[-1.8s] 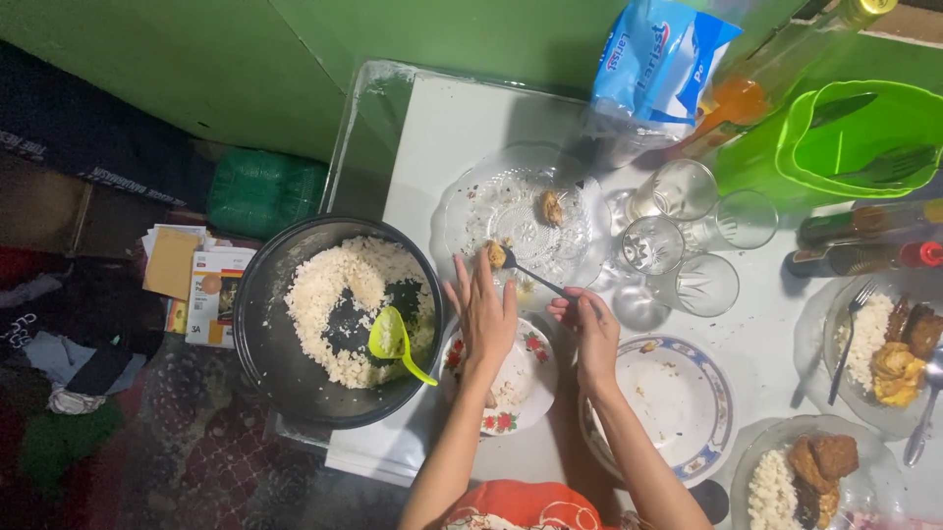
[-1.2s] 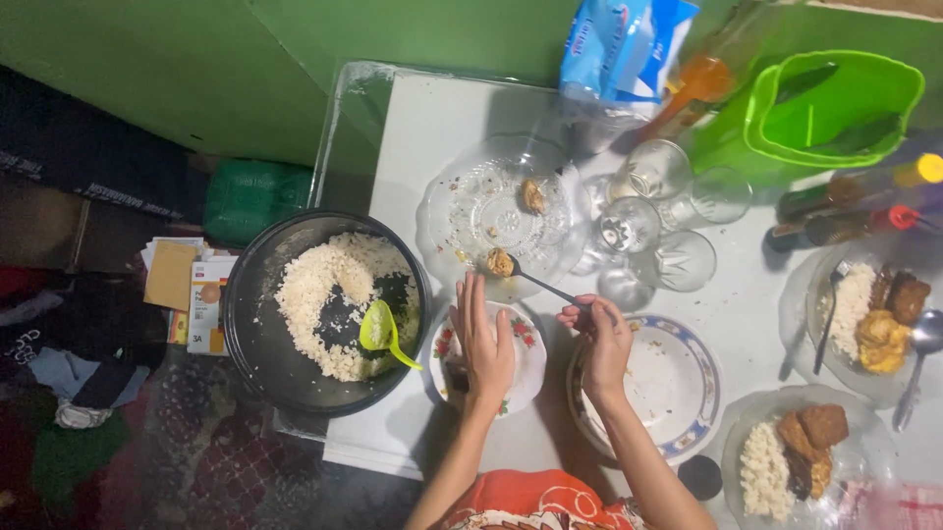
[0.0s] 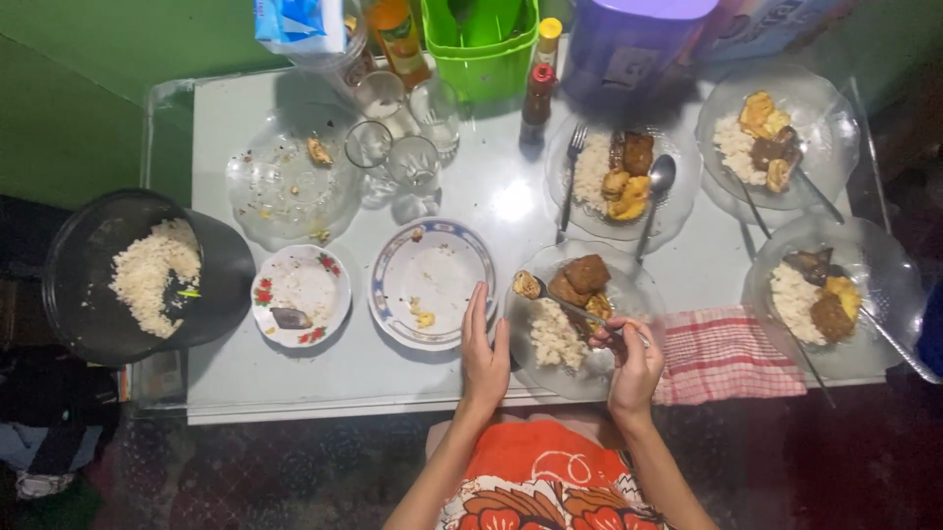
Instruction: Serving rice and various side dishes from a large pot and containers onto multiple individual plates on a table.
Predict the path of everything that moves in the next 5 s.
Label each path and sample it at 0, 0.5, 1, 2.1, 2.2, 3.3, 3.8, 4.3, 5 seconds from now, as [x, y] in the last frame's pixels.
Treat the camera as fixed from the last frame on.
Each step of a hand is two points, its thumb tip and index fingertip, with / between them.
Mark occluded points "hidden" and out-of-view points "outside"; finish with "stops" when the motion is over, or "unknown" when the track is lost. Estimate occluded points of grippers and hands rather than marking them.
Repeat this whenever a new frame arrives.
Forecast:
long-handled metal spoon: [575, 308] [592, 308] [584, 311] [462, 301] [440, 296] [331, 155] [316, 187] [330, 194] [338, 211]
oblong browned fried food piece: [318, 152] [318, 152] [318, 152] [318, 152] [318, 152] [318, 152] [306, 177] [305, 193] [309, 211]
left hand: [503, 320]/[486, 286] [533, 336]/[516, 304] [537, 339]/[516, 308] [405, 350]/[387, 322] [380, 349]/[364, 322] [297, 267]/[283, 244] [285, 241]/[274, 219] [290, 225]/[272, 207] [294, 219]/[270, 195]
right hand: [631, 326]/[612, 325] [638, 318]/[617, 318] [618, 340]/[601, 334] [516, 303]/[502, 305] [491, 298]/[479, 300] [350, 185]/[341, 174] [334, 203]/[318, 192] [359, 201]/[349, 197] [370, 211]/[361, 210]

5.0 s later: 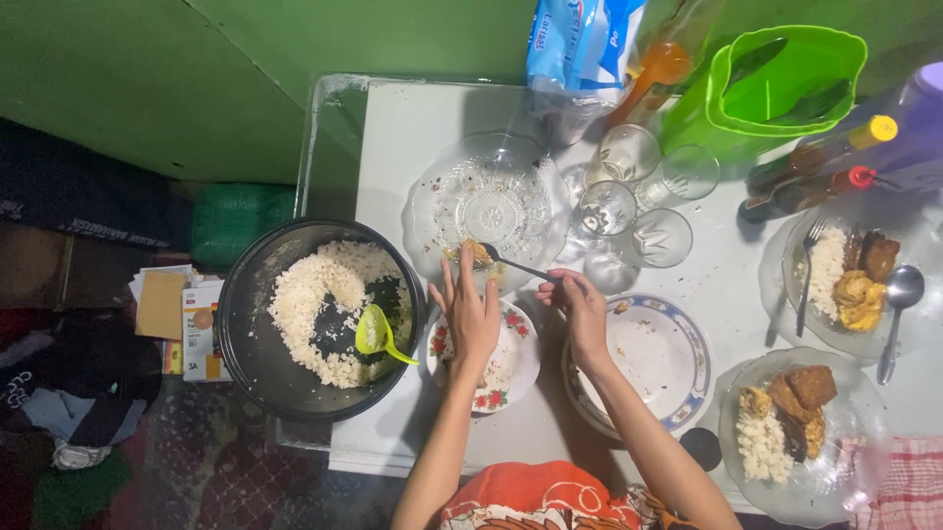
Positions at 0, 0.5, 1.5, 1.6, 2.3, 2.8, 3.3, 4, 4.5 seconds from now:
long-handled metal spoon: [526, 269] [553, 297] [764, 447] [782, 462] [829, 492] [845, 476] [850, 473] outside outside
oblong browned fried food piece: [477, 255] [502, 272] [699, 395] [718, 408] [768, 435] [786, 416] [795, 410] [923, 424] outside
left hand: [492, 279]/[464, 246] [500, 313]/[477, 280] [744, 477]/[725, 430] [770, 495]/[750, 447] [810, 529]/[792, 478] [825, 496]/[808, 445] [824, 480]/[818, 432] outside outside
right hand: [569, 279]/[552, 272] [604, 313]/[583, 307] [825, 486]/[796, 467] [844, 500]/[816, 480] outside/[865, 512] [901, 523]/[875, 499] [905, 520]/[876, 495] outside outside

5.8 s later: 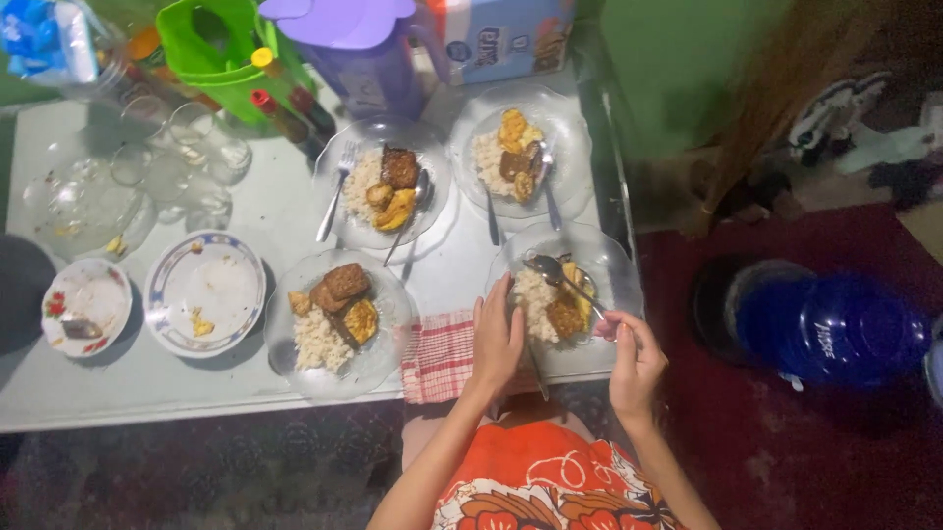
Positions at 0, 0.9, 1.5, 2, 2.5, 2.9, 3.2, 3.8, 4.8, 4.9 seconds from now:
long-handled metal spoon: [578, 290] [404, 327] [303, 364] [272, 390] [234, 368] [214, 350] [191, 344] [127, 332] [92, 342] [93, 342]
left hand: [519, 310]/[508, 274] [334, 364]/[319, 342] [231, 403]/[223, 370] [202, 425]/[202, 394] [172, 442]/[170, 415] [166, 430]/[161, 408] [152, 431]/[143, 412] [63, 386]/[57, 374] [51, 349]/[45, 320] [62, 345]/[54, 315]
right hand: [624, 324]/[607, 315] [450, 333]/[437, 328] [342, 370]/[334, 365] [308, 400]/[302, 396] [272, 367]/[266, 366] [248, 343]/[245, 343] [224, 331]/[223, 332] [155, 326]/[155, 332] [106, 333]/[115, 351] [105, 332]/[114, 350]

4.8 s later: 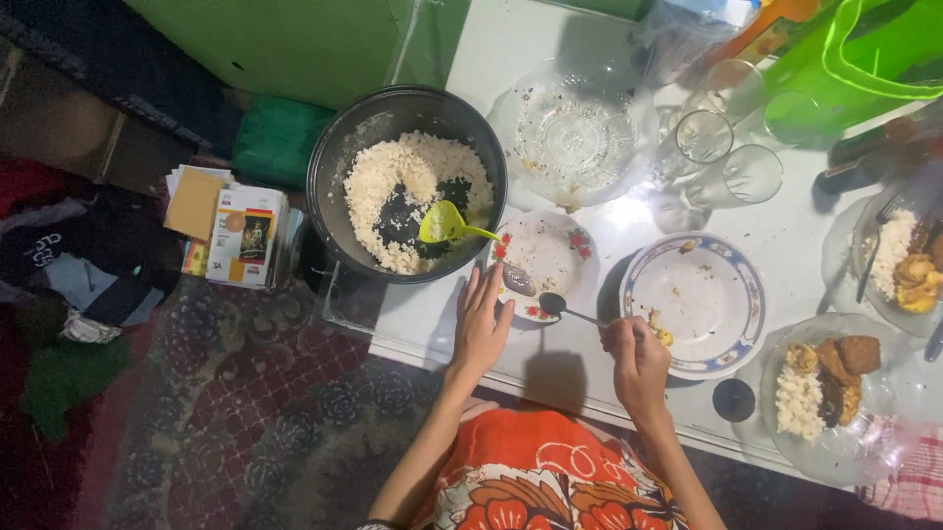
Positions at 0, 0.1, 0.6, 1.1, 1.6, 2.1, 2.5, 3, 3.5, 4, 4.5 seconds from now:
long-handled metal spoon: [581, 317] [581, 316] [570, 310] [569, 295] [578, 300] [647, 324] [739, 361] [823, 406] [860, 433] stops
dark purple eggplant piece: [517, 280] [517, 280] [517, 280] [528, 274] [533, 280] [590, 297] [678, 326] [751, 365] [787, 380] [788, 381] [794, 377]
left hand: [514, 301]/[503, 262] [520, 299]/[509, 259] [519, 298]/[509, 260] [522, 301]/[511, 263] [516, 293]/[509, 262] [570, 305]/[564, 273] [667, 341]/[662, 309] [748, 392]/[740, 357] [794, 410]/[791, 378] [784, 401]/[780, 371] [787, 401]/[786, 370]
right hand: [628, 321]/[606, 336] [624, 318]/[604, 334] [634, 312]/[610, 323] [616, 307]/[593, 310] [640, 316]/[611, 316] [714, 344]/[681, 346] [819, 391]/[776, 388] [908, 441]/[866, 433] [940, 475]/[893, 463] outside/[896, 465] outside/[897, 470]

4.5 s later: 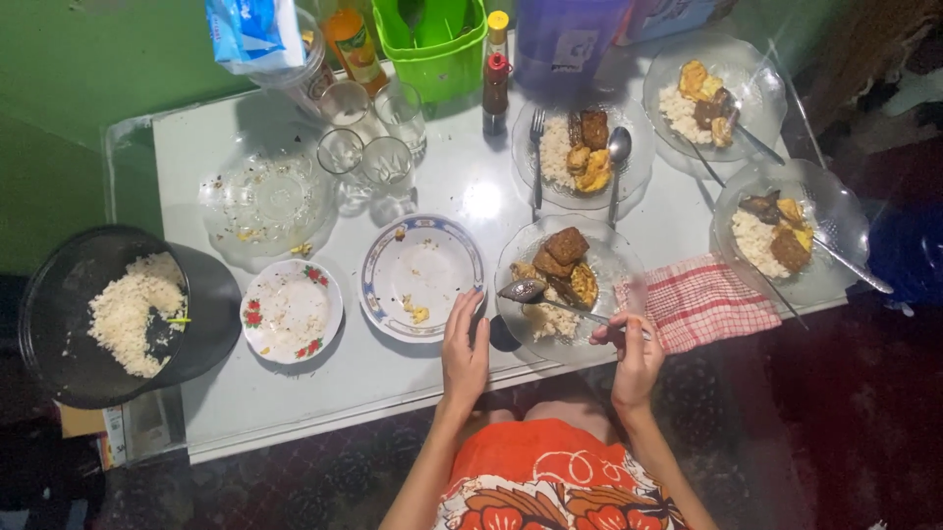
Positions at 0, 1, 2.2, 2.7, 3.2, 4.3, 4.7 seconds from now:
long-handled metal spoon: [575, 311] [704, 296] [711, 243] [733, 215] [789, 166] [761, 144] [759, 144]
dark purple eggplant piece: [522, 290] [637, 278] [643, 230] [664, 200] [727, 155] [698, 141] [695, 142]
left hand: [485, 318]/[483, 292] [618, 304]/[610, 277] [629, 261]/[624, 236] [660, 222]/[648, 199] [732, 177]/[717, 158] [711, 161]/[704, 140] [711, 164]/[703, 144]
right hand: [638, 318]/[614, 323] [774, 299]/[742, 304] [784, 245]/[753, 252] [800, 225]/[773, 229] [860, 182]/[829, 188] [799, 159]/[779, 162] [817, 153]/[788, 155]

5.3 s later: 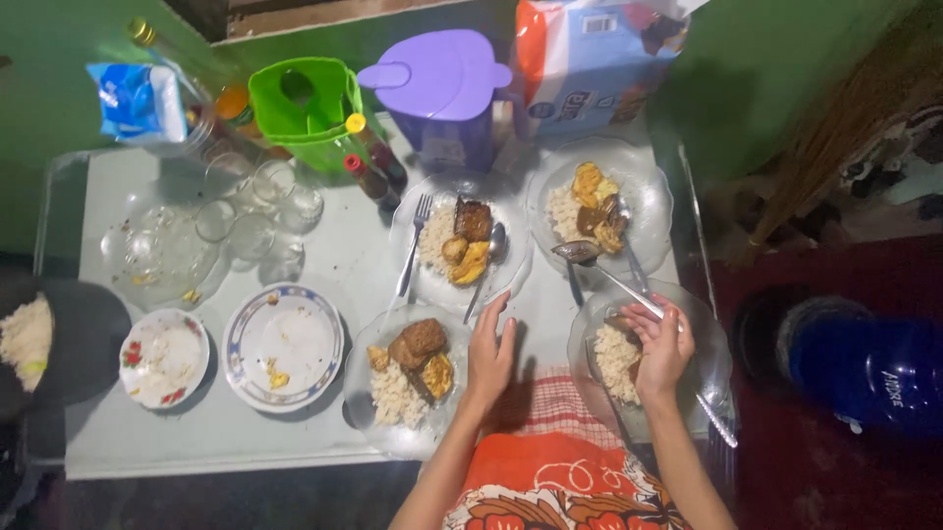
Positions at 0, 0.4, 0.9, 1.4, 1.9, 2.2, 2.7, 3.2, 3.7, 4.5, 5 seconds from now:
long-handled metal spoon: [619, 283] [590, 317] [541, 293] [509, 267] [524, 252] [528, 283] [488, 341] [422, 388] [317, 426] [196, 417] [204, 368]
dark purple eggplant piece: [576, 252] [545, 282] [502, 267] [480, 252] stops
left hand: [511, 319]/[508, 292] [516, 335]/[520, 308] [482, 335]/[485, 304] [457, 302]/[453, 277] [467, 290]/[462, 266] [453, 311]/[449, 284] [418, 409]/[398, 386] [364, 457]/[346, 433] [241, 503]/[234, 475] [168, 496]/[154, 475] [153, 428]/[152, 403]
right hand: [676, 309]/[658, 296] [645, 340]/[624, 325] [591, 307]/[573, 301] [538, 276]/[523, 276] [552, 284]/[538, 277] [580, 299]/[560, 294] [546, 337]/[532, 340] [477, 375]/[465, 380] [365, 417]/[358, 417] [230, 393]/[229, 397] [239, 354]/[237, 355]

